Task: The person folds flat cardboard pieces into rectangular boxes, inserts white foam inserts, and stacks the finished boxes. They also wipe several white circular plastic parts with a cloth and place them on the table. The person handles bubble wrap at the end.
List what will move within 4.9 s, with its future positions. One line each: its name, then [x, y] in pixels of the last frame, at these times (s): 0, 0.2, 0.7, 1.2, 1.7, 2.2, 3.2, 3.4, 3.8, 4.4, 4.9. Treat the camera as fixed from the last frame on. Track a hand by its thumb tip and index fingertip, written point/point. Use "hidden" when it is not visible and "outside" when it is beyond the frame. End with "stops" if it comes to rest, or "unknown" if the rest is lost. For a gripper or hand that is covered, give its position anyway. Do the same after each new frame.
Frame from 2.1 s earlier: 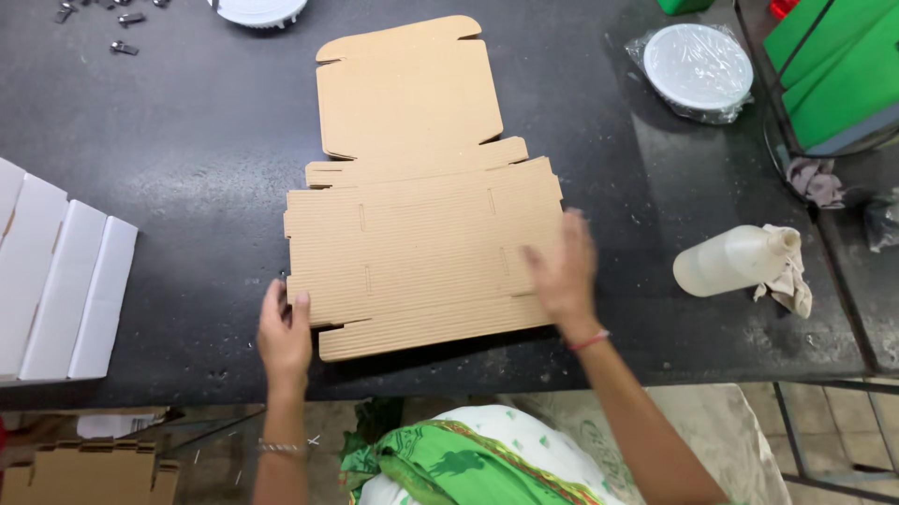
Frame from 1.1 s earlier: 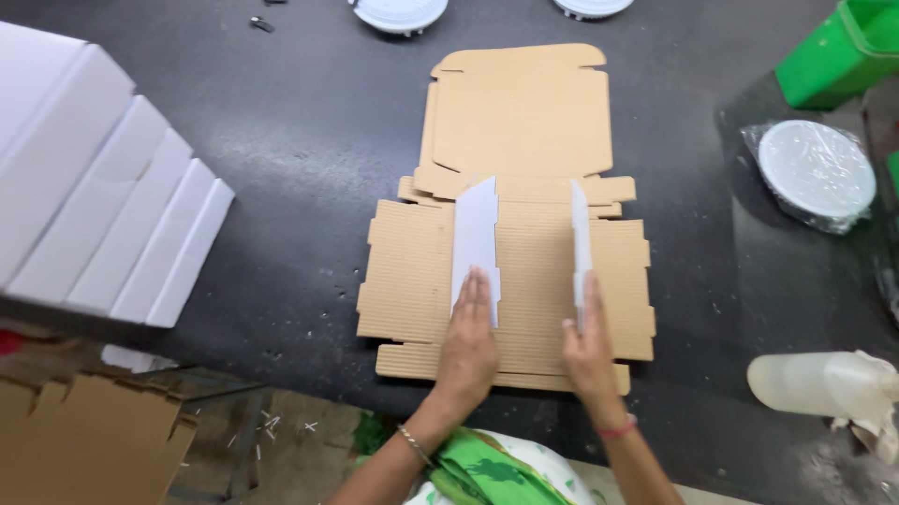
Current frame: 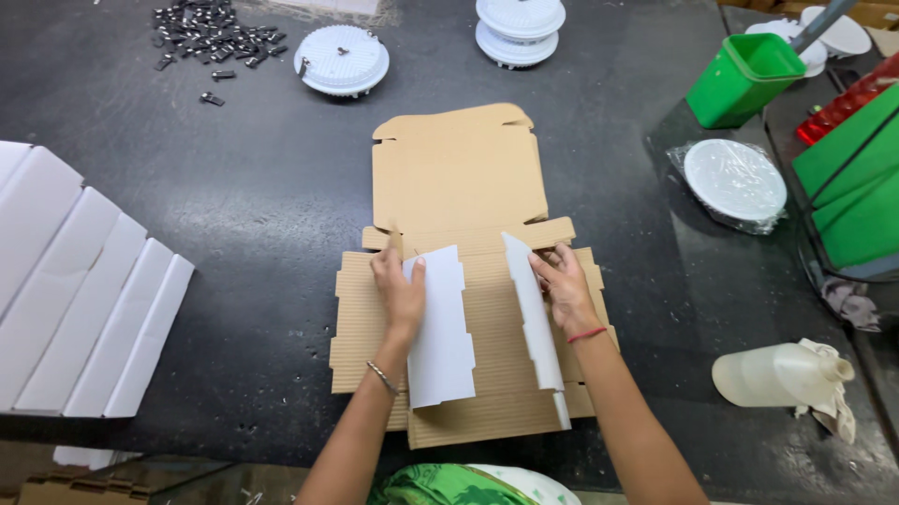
left hand: [420, 260]/[392, 235] [431, 267]/[420, 240] [418, 241]/[415, 248] [321, 413]/[335, 403] [447, 449]/[445, 412] [443, 448]/[449, 416] [374, 213]/[392, 212] [376, 214]/[405, 227] [376, 236]/[394, 246] [413, 282]/[390, 269] [420, 290]/[384, 258]
right hand: [532, 257]/[540, 243] [520, 261]/[529, 230] [528, 221]/[520, 246] [650, 362]/[623, 375] [519, 428]/[527, 410] [408, 456]/[390, 415] [496, 383]/[483, 376] [492, 386]/[484, 376] [492, 385]/[479, 376] [478, 407]/[449, 392] [449, 425]/[468, 367]

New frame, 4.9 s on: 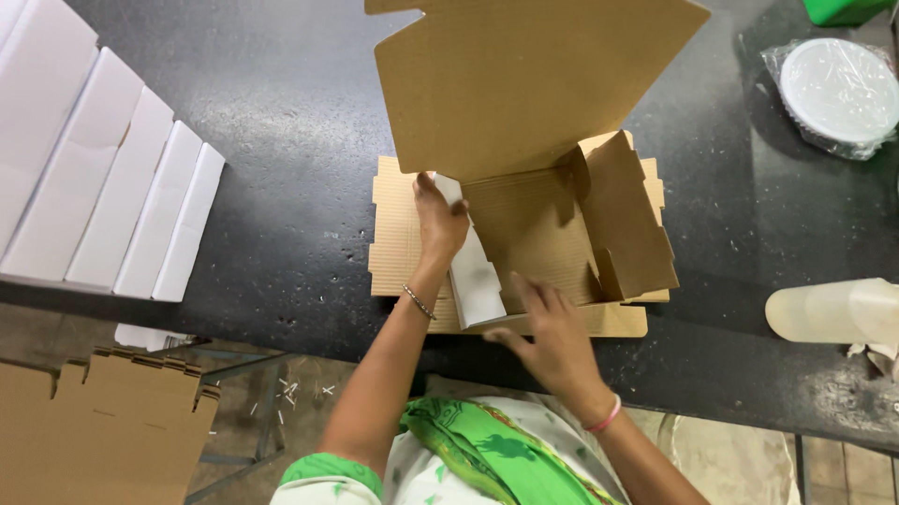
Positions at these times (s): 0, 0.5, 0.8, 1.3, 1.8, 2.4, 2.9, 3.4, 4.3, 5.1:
white and brown folding cardboard box: [527, 210] [530, 206] [526, 206] [540, 193] [549, 197] [546, 194] [499, 201] [482, 197] [495, 187] [489, 180]
left hand: [462, 201]/[426, 163] [463, 200]/[433, 168] [458, 207]/[431, 172] [442, 246]/[419, 222] [531, 279]/[528, 266] [509, 273]/[500, 256] [432, 236]/[445, 239] [449, 321]/[446, 295] [475, 264]/[468, 242] [555, 299]/[530, 287]
right hand: [493, 332]/[516, 279] [508, 340]/[517, 311] [506, 336]/[520, 323] [535, 303]/[525, 269] [548, 288]/[552, 271] [540, 291]/[548, 280] [616, 266]/[599, 241] [579, 285]/[562, 277] [630, 242]/[603, 219] [594, 206]/[569, 211]

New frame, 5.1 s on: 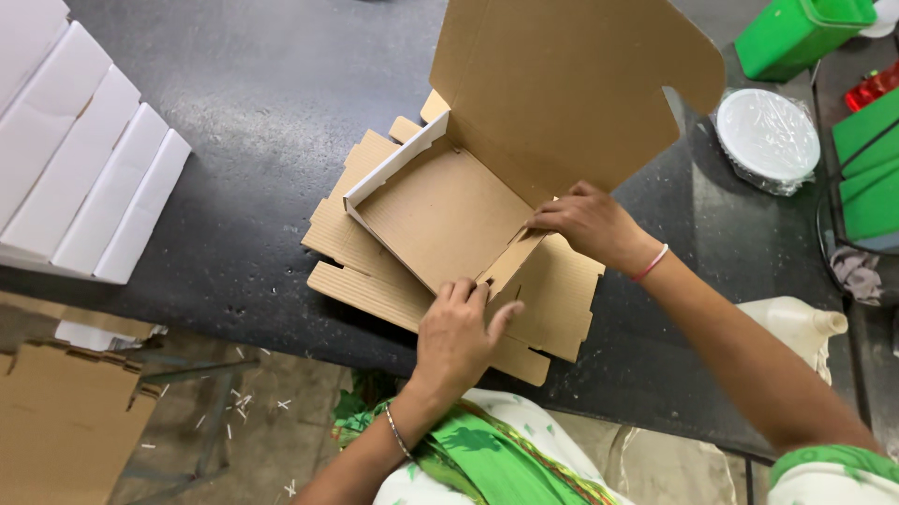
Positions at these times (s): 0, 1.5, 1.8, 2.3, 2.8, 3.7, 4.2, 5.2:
white and brown folding cardboard box: [457, 194] [425, 191] [453, 178] [401, 195] [428, 198] [445, 174] [451, 173] [450, 238]
plastic-wrapped round white light: [767, 135] [767, 135] [767, 135] [767, 135] [787, 111] [448, 210] [448, 210] hidden
left hand: [508, 306]/[486, 294] [480, 265]/[468, 265] [520, 260]/[513, 245] [500, 277]/[480, 238] [476, 280]/[469, 251] [297, 255]/[290, 237] [351, 47]/[324, 35] [392, 309]/[383, 250]
right hand: [552, 222]/[529, 226] [493, 253]/[494, 233] [529, 246]/[527, 224] [682, 97]/[685, 90] [825, 57]/[825, 59] [516, 163]/[515, 160] [559, 71]/[576, 43] [527, 296]/[522, 229]

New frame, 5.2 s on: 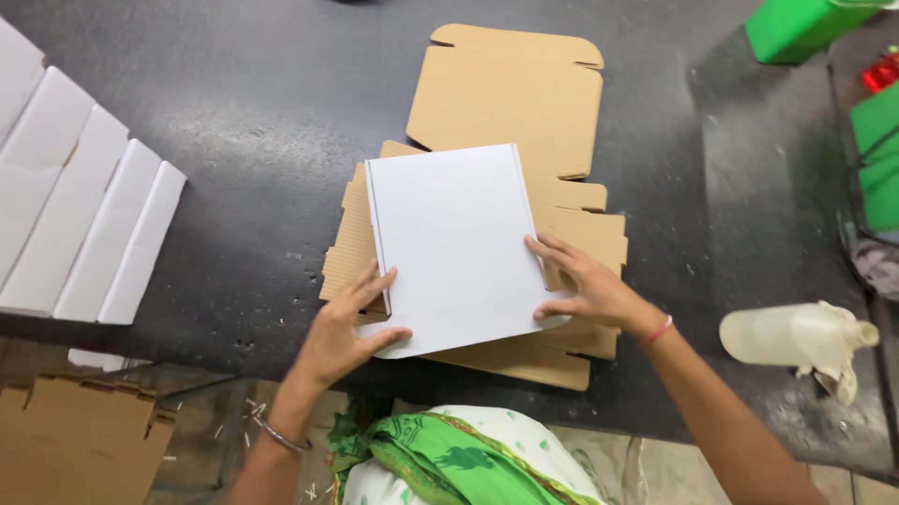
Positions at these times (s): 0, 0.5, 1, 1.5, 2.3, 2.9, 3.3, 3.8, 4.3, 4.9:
white and brown folding cardboard box: [457, 250] [463, 229] [457, 180] [445, 174] [460, 169] [456, 169] [448, 170] [453, 171] stops
left hand: [403, 331]/[391, 273] [402, 298]/[382, 255] [363, 159]/[344, 146] [342, 85]/[331, 98] [354, 84]/[348, 88] [350, 126]/[343, 119] [369, 199]/[348, 154] [366, 197]/[348, 186] [346, 230]/[338, 219] [313, 249]/[311, 257]
right hand: [538, 309]/[530, 241] [557, 270]/[547, 228] [572, 161]/[571, 131] [590, 98]/[590, 90] [583, 125]/[587, 102] [574, 143]/[575, 124] [556, 180]/[563, 150] [568, 176]/[571, 179] [520, 226]/[523, 222] [463, 298]/[459, 292]

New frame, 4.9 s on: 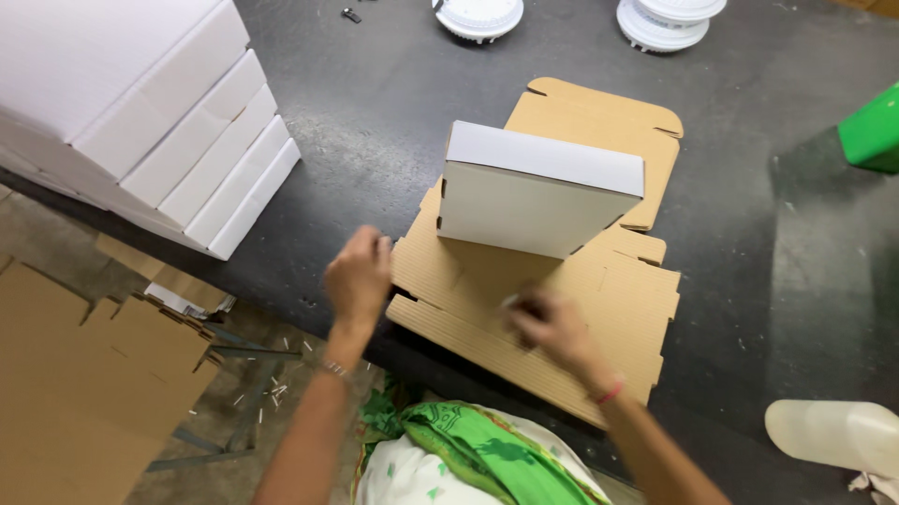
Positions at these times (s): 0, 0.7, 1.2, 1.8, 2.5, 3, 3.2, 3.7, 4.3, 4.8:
white and brown folding cardboard box: [534, 189] [528, 183] [526, 180] [526, 186] [541, 208] outside outside outside outside [145, 6]
stack of white boxes: [155, 119] [155, 119] [155, 119] [155, 119] [155, 119] [155, 119] [155, 119] [155, 119] [212, 147] [277, 122]
left hand: [385, 237]/[381, 243] [436, 209]/[432, 206] [415, 195]/[420, 198] [301, 456]/[287, 465] [370, 275]/[361, 252] [221, 345]/[219, 340] [190, 330]/[192, 324] [117, 203]/outside [161, 112]/[32, 75] [201, 226]/[168, 218]
right hand: [507, 311]/[504, 307] [564, 212]/[605, 135] [562, 207]/[603, 131] [567, 220]/[609, 144] [549, 215]/[580, 158] [352, 100]/[408, 10] [137, 157]/[69, 49] outside outside [345, 142]/[344, 153]

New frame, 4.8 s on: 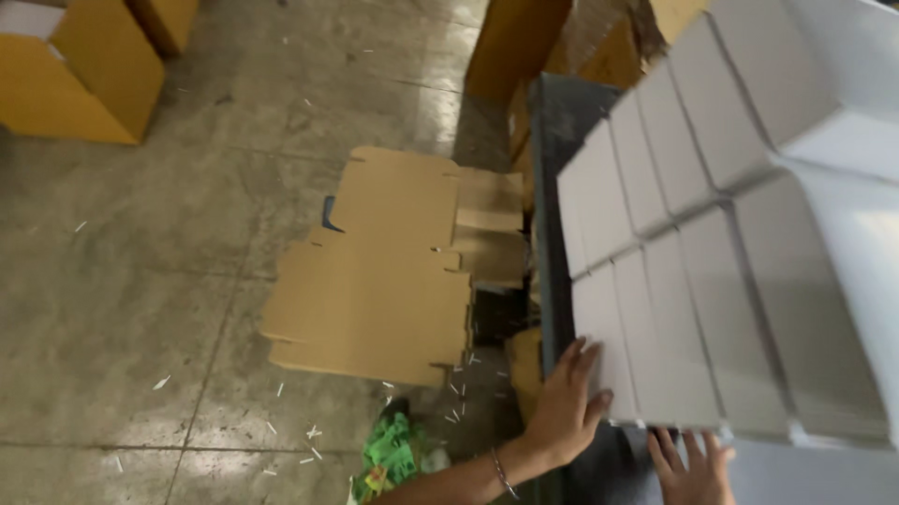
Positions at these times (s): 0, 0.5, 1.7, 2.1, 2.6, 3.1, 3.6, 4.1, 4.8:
white and brown folding cardboard box: [836, 302] [868, 350] [803, 185] [767, 154] [730, 129] stops
stack of flat cardboard blanks: outside outside outside outside outside outside outside outside [640, 437]
stack of white boxes: [688, 330] [701, 370] [679, 228] [648, 205] stops
taller stack of white boxes: [688, 140] [718, 151] [666, 51] [612, 56] hidden hidden hidden hidden hidden
left hand: [612, 393]/[593, 344] [559, 372]/[539, 331] [575, 143]/[563, 131] [568, 121]/[558, 115] [578, 323]/[577, 287] [586, 383]/[596, 360] outside [560, 418]/[570, 392] unknown
right hand: [736, 445]/[703, 420] [707, 446]/[697, 429] [660, 303]/[666, 289] [644, 279]/[654, 279] [610, 411]/[608, 404] outside outside outside outside

